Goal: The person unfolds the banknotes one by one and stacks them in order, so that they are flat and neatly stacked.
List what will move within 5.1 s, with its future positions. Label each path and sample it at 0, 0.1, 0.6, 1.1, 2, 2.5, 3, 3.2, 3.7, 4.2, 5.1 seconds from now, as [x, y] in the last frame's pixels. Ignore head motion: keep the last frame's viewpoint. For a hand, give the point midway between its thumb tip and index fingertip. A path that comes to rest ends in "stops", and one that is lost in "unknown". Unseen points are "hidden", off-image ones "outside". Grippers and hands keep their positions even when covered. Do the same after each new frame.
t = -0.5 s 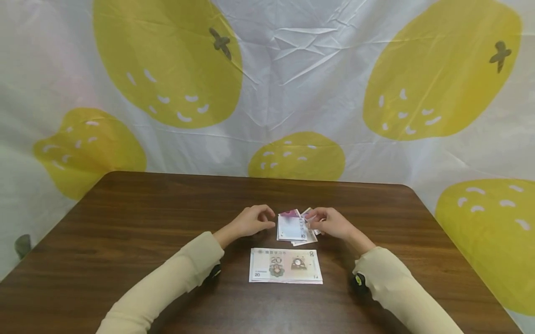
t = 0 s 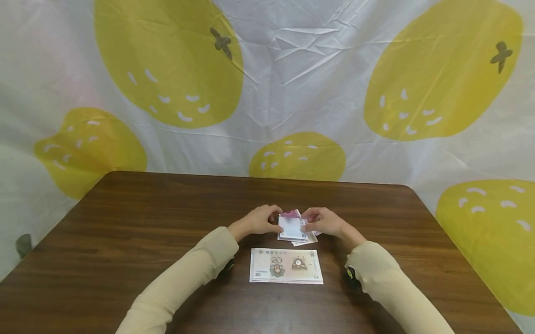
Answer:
blue and white 10 banknote: [292, 228] [292, 228] [292, 231] [292, 226] [294, 208] [291, 217] [291, 225] [290, 226] [291, 230] [289, 233] [290, 244]
left hand: [285, 218] [285, 220] [284, 221] [284, 214] [280, 210] [285, 203] [285, 210] [284, 212] [282, 214] [279, 213] [272, 226]
right hand: [303, 220] [303, 221] [304, 222] [305, 215] [309, 209] [307, 212] [305, 217] [304, 217] [306, 219] [312, 219] [319, 231]

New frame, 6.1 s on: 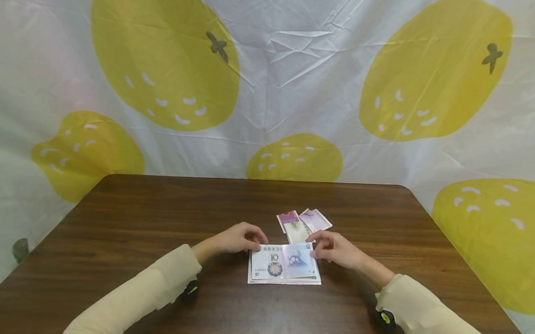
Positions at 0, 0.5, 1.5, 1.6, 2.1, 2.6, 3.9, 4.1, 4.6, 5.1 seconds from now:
left hand: [267, 242] [265, 245] [265, 241] [267, 237] [282, 219] [291, 211] [303, 217] [303, 217] [305, 216] [305, 213]
right hand: [310, 244] [309, 248] [315, 242] [318, 237] [332, 221] [335, 216] [327, 221] stops

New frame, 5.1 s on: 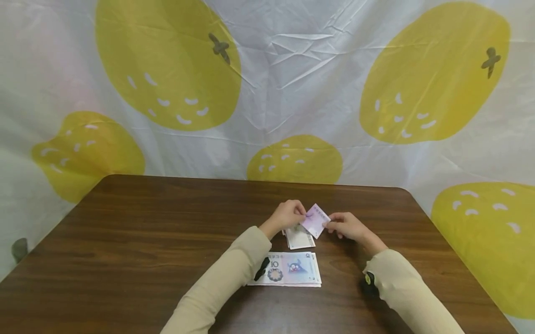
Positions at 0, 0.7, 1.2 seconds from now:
light purple 5 banknote: [315, 221] [307, 217] [301, 222]
right hand: [325, 222] [319, 217] [314, 219]

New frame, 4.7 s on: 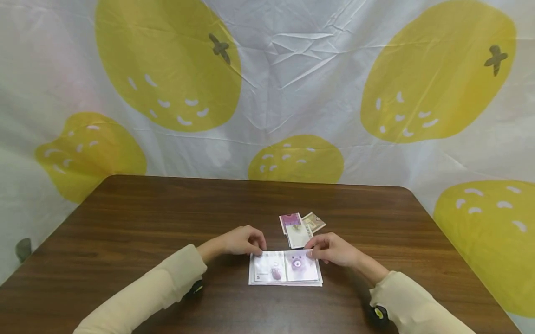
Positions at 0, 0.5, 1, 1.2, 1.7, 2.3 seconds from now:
left hand: [265, 248] [265, 248] [266, 248] [268, 241] [282, 226] [290, 227]
right hand: [308, 249] [308, 251] [309, 251] [311, 244] [316, 226] [312, 227]

